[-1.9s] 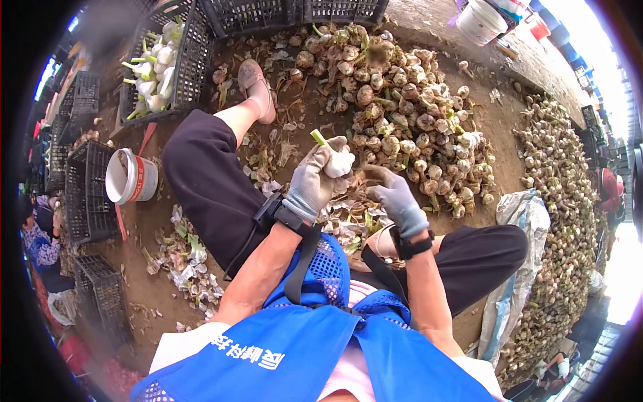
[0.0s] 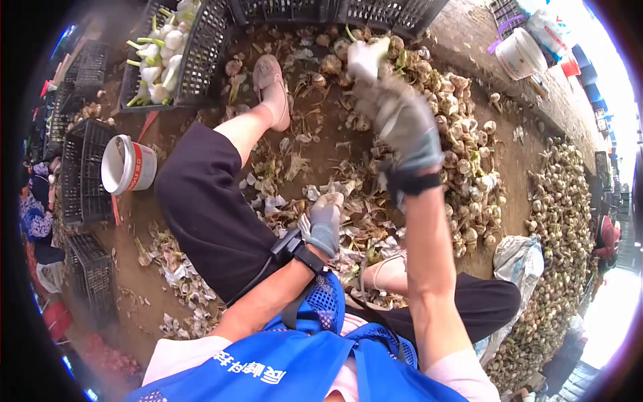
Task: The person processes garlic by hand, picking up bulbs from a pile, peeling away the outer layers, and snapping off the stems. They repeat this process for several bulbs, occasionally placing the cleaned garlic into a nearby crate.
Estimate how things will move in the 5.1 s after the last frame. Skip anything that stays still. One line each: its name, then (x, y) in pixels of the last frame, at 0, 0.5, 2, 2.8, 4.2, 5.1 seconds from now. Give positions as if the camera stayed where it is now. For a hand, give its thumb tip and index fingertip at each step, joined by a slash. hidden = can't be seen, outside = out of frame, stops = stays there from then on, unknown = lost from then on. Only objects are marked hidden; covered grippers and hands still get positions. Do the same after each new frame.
small garlic bulb with green stem: hidden hidden (384, 220) (383, 220) (376, 222) (367, 224)
left hand: (338, 196)/(340, 194) (344, 198)/(348, 198) (382, 219)/(392, 205) (384, 225)/(391, 206) (373, 209)/(388, 211) (368, 210)/(381, 209)
right hand: (390, 78)/(373, 72) (372, 169)/(372, 158) (407, 220)/(400, 213) (396, 225)/(393, 215) (402, 233)/(393, 220) (387, 221)/(380, 217)

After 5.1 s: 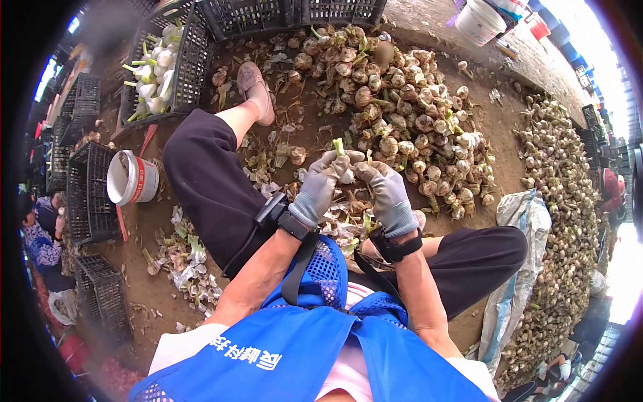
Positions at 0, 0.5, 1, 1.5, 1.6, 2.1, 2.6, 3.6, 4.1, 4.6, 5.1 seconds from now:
left hand: (342, 156)/(355, 156) (343, 154)/(348, 155) (339, 154)/(344, 158) (342, 160)/(348, 158) (341, 159)/(346, 154) (356, 168)/(359, 166) (346, 158)/(349, 156) (328, 151)/(342, 150) (345, 165)/(347, 158) (323, 149)/(333, 149) (351, 162)/(353, 164)
right hand: (362, 164)/(357, 165) (370, 170)/(364, 164) (355, 173)/(356, 167) (363, 170)/(361, 169) (367, 170)/(362, 168) (362, 178)/(361, 162) (359, 177)/(363, 157) (371, 177)/(368, 166) (361, 175)/(364, 158) (370, 173)/(365, 169) (367, 148)/(352, 158)

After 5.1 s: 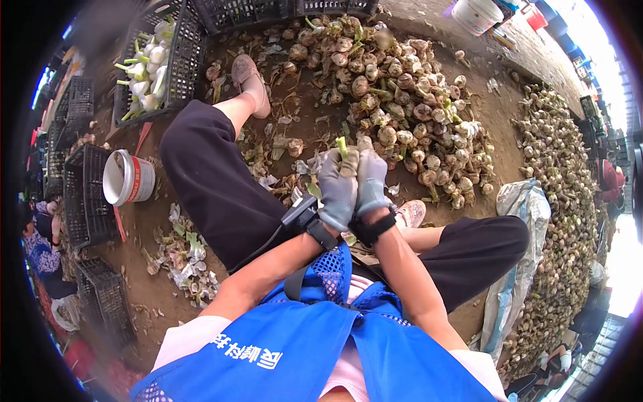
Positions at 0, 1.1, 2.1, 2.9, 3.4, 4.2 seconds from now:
small garlic bulb with green stem: (348, 162) (356, 165) (343, 153) (321, 160) (320, 152) hidden
left hand: (350, 152)/(353, 154) (360, 151)/(362, 151) (339, 143)/(348, 137) (304, 142)/(321, 143) (321, 147)/(314, 142) (293, 154)/(299, 152)
right hand: (366, 138)/(351, 148) (368, 172)/(362, 153) (362, 154)/(355, 153) (344, 160)/(345, 138) (320, 158)/(311, 149) (303, 141)/(306, 132)

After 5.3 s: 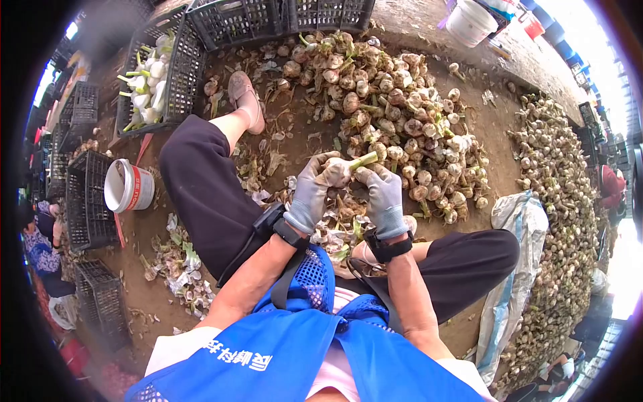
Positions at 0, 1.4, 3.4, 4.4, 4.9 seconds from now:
round garlic bulb with long stem: (339, 171) (334, 183) (330, 179) stops
left hand: (336, 165)/(337, 157) (319, 158)/(336, 175) (315, 168)/(325, 166) (323, 167)/(333, 164) (318, 155)/(329, 167)
right hand: (360, 168)/(356, 166) (352, 180)/(348, 170) (348, 194)/(341, 195) (367, 174)/(352, 169) (335, 193)/(338, 194)

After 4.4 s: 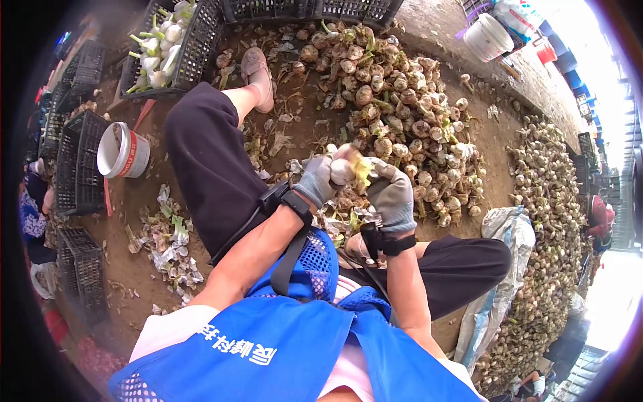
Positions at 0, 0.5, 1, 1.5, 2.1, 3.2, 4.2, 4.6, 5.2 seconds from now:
round garlic bulb with long stem: (343, 171) (338, 169) (333, 167) (320, 164) hidden hidden hidden hidden hidden
left hand: (337, 153)/(346, 151) (333, 140)/(342, 154) (333, 132)/(336, 154) (301, 147)/(312, 152) (317, 149)/(326, 156) (361, 157)/(360, 142) (355, 150)/(363, 144) (337, 146)/(352, 159) (341, 140)/(354, 140)
right hand: (381, 165)/(367, 158) (344, 180)/(347, 182) (341, 179)/(337, 179) (320, 164)/(312, 153) (382, 135)/(388, 128) (381, 159)/(374, 156) (378, 162)/(371, 154) (367, 166)/(363, 161) (365, 176)/(360, 166)

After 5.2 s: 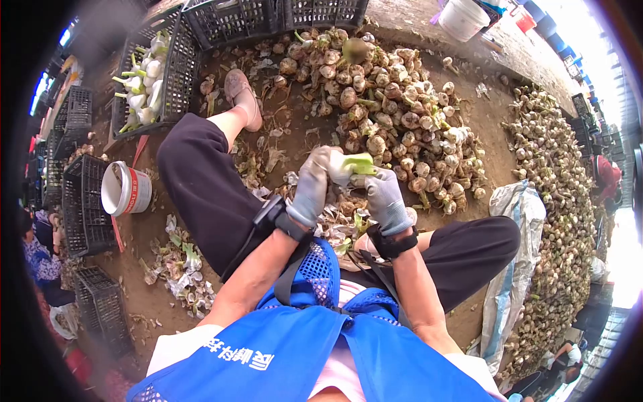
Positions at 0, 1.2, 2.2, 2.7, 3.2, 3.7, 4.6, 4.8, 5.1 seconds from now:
garlic bulb with thick green stem: (340, 168) (334, 176) (326, 168) (315, 157) (307, 59) hidden hidden hidden hidden
left hand: (323, 148)/(339, 145) (331, 155)/(336, 153) (311, 143)/(325, 150) (296, 144)/(313, 139) (308, 161)/(313, 165) (329, 164)/(336, 167) (344, 164)/(350, 152) (346, 162)/(352, 150) (338, 159)/(349, 156)
right hand: (355, 178)/(349, 169) (347, 167)/(343, 163) (360, 177)/(359, 159) (334, 215)/(334, 198) (320, 65)/(311, 58) (400, 165)/(405, 160) (361, 167)/(356, 163) stops

